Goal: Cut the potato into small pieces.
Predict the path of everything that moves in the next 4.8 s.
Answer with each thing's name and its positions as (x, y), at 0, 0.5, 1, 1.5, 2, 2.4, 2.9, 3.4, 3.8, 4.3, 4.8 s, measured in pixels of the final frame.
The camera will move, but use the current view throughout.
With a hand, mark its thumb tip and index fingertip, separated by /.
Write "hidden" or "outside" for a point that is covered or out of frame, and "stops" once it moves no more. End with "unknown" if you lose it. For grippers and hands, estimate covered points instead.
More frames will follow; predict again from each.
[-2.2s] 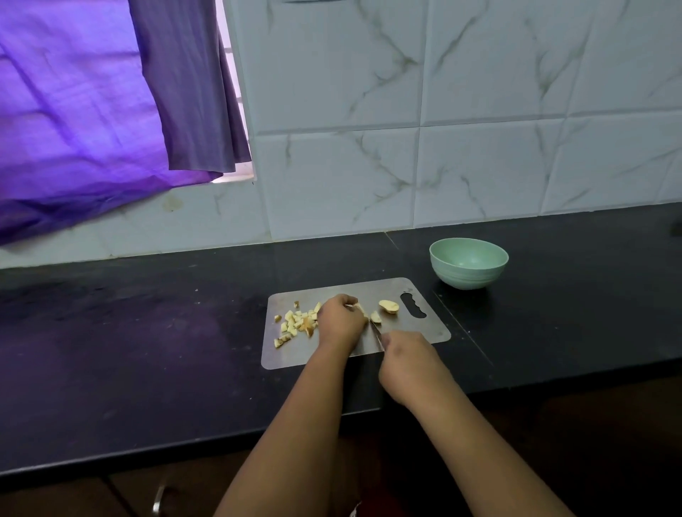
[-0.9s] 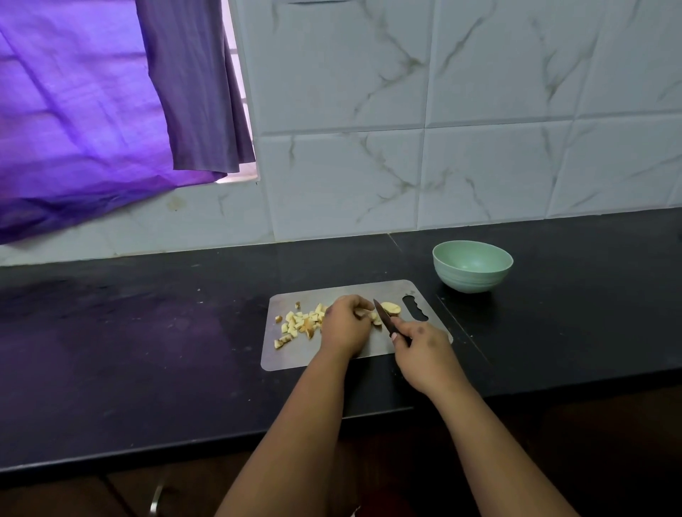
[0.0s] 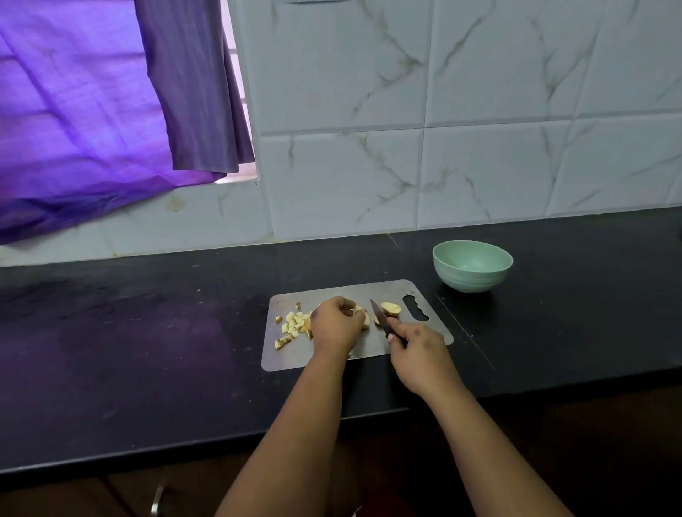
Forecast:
small knife with black handle: (385, 323) (378, 322) (384, 317) (380, 320) (372, 325) (367, 324) (387, 342) (372, 328) (365, 330) (391, 327) (369, 326)
left hand: (359, 310)/(353, 306) (355, 314)/(356, 299) (360, 320)/(351, 312) (358, 309)/(357, 307) (355, 314)/(356, 307) (356, 314)/(359, 311) (362, 306)/(355, 306) (355, 314)/(357, 310) (354, 315)/(360, 319) (354, 317)/(354, 307) (352, 315)/(357, 307)
right hand: (393, 328)/(389, 308) (387, 328)/(383, 307) (393, 323)/(389, 302) (389, 325)/(386, 304) (381, 333)/(372, 314) (374, 330)/(365, 329) (405, 354)/(389, 349) (379, 333)/(371, 318) (370, 333)/(364, 335) (401, 337)/(389, 324) (379, 337)/(369, 315)

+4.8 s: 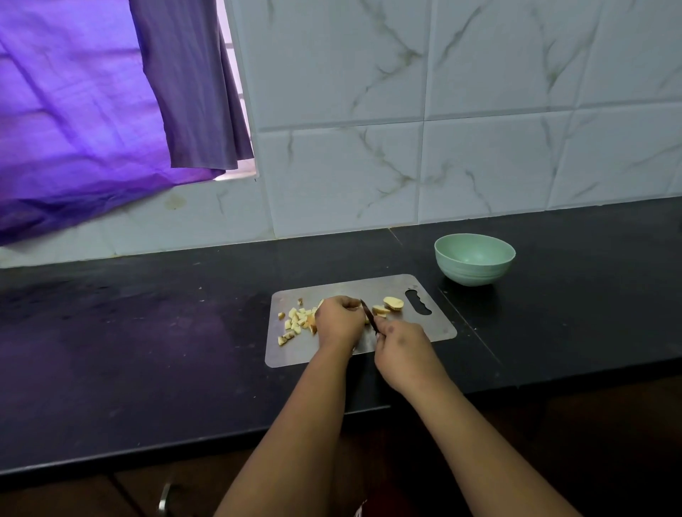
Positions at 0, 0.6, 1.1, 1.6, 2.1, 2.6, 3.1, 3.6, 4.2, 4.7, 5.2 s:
small knife with black handle: (372, 321) (367, 321) (394, 346) (398, 330) (394, 320) (393, 323) (388, 327) (382, 315) (377, 319) (385, 319) (374, 321)
right hand: (382, 332)/(372, 310) (373, 332)/(367, 330) (408, 352)/(395, 346) (412, 334)/(395, 318) (402, 327)/(394, 306) (401, 329)/(393, 308) (398, 330)/(389, 311) (391, 319)/(384, 302) (388, 327)/(375, 316) (397, 326)/(383, 310) (391, 327)/(383, 322)

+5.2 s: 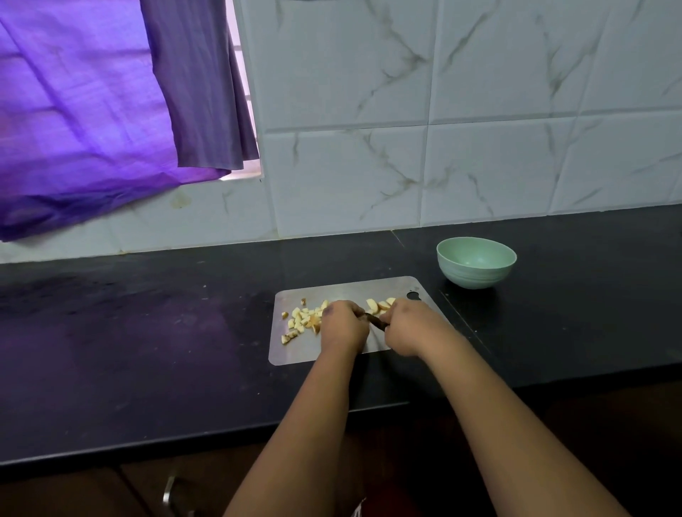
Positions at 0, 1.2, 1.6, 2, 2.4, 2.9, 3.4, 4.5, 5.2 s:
small knife with black handle: (376, 322) (382, 332) (397, 294) (394, 280) (393, 285) (394, 286) (398, 284) (395, 333) (376, 325)
left hand: (358, 315)/(359, 310) (349, 318)/(347, 298) (362, 310)/(351, 303) (365, 312)/(346, 314) (336, 320)/(340, 310) (362, 307)/(359, 305) (350, 294)/(347, 288) (362, 312)/(361, 309) (360, 310)/(363, 310)
right hand: (393, 328)/(385, 323) (398, 332)/(389, 326) (405, 304)/(397, 282) (398, 300)/(394, 275) (398, 302)/(395, 277) (401, 301)/(397, 278) (403, 301)/(400, 278) (403, 336)/(395, 316) (387, 334)/(376, 332)

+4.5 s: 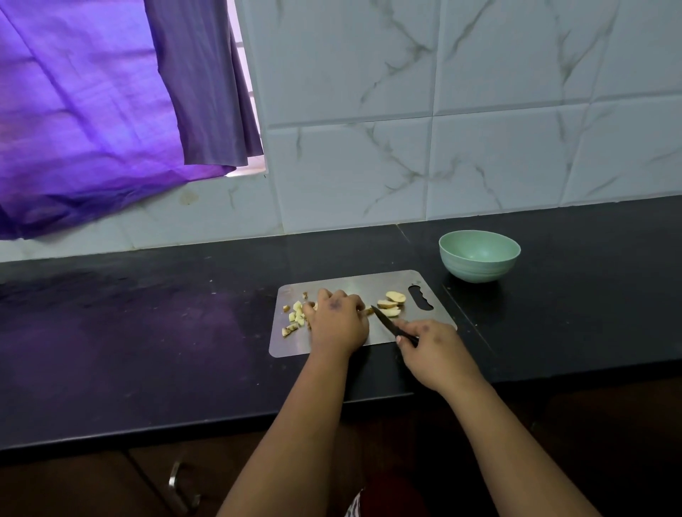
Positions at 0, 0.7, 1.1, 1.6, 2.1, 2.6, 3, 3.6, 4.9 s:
small knife with black handle: (392, 326) (374, 318) (389, 322) (370, 318) (385, 315) (368, 318) (376, 319) (381, 330) (408, 274)
bunch of potato strips: (368, 310) (360, 311) (355, 315) (352, 315) (351, 317) (348, 318) (351, 319) (346, 310) (346, 310)
left hand: (361, 306)/(361, 303) (360, 303)/(363, 303) (357, 307)/(354, 304) (352, 307)/(359, 305) (348, 309)/(351, 310) (347, 310)/(352, 311) (347, 309)/(351, 311) (344, 310)/(345, 309) (317, 307)/(323, 291)
right hand: (400, 329)/(393, 309) (385, 327)/(375, 325) (399, 329)/(387, 319) (378, 325)/(368, 312) (396, 325)/(383, 312) (380, 328)/(370, 322) (386, 325)/(372, 314) (398, 329)/(389, 324) (410, 286)/(413, 268)

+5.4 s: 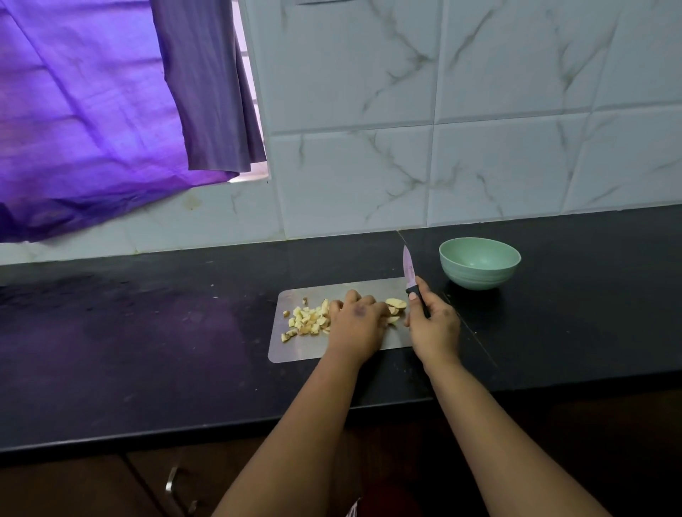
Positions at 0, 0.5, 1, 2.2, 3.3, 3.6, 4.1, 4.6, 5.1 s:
small knife with black handle: (411, 282) (381, 321) (375, 324) (368, 322) (392, 284) (398, 280) (414, 279) (409, 281) (406, 283)
potato strip: (391, 319) (363, 316) (364, 316) (357, 319) (363, 316) hidden hidden hidden hidden
left hand: (388, 312)/(386, 310) (354, 308)/(356, 307) (356, 308)/(356, 311) (345, 313)/(349, 316) (335, 313)/(340, 305) (373, 310)/(369, 295) (335, 308)/(338, 300) (373, 309)/(369, 306) (337, 305)/(344, 291)
right hand: (412, 294)/(413, 278) (389, 326)/(384, 308) (395, 328)/(388, 326) (380, 329)/(368, 318) (398, 296)/(397, 277) (401, 293)/(400, 272) (418, 289)/(420, 272) (414, 291)/(414, 274) (409, 292)/(410, 274)

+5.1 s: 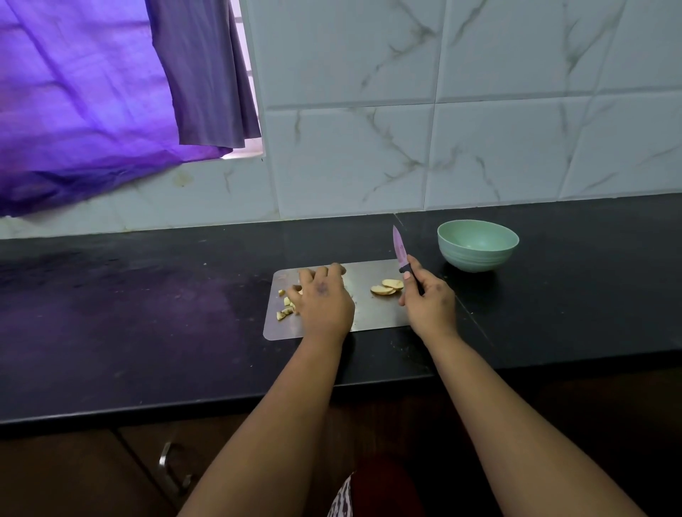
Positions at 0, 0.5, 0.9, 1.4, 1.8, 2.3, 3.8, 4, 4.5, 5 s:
small knife with black handle: (404, 262) (407, 261) (408, 260) (401, 270) (400, 270) (384, 306) (378, 307) (374, 306) (394, 299) (369, 309)
potato strip: (382, 290) (387, 291) (377, 293) (374, 299) (374, 301) (370, 302) (365, 302) (365, 303) (361, 301) (358, 292)
left hand: (334, 283)/(341, 270) (389, 293)/(379, 288) (381, 289)/(377, 285) (369, 296)/(367, 288) (373, 295)/(369, 290) (370, 293)/(366, 294) (361, 294)/(362, 293) (361, 294)/(364, 292) (361, 298)/(357, 293) (353, 293)/(356, 297)
right hand: (407, 271)/(408, 253) (411, 271)/(410, 255) (411, 269)/(412, 251) (405, 276)/(401, 261) (405, 278)/(403, 263) (394, 310)/(389, 293) (391, 315)/(377, 303) (387, 314)/(377, 312) (408, 305)/(395, 297) (384, 324)/(370, 321)

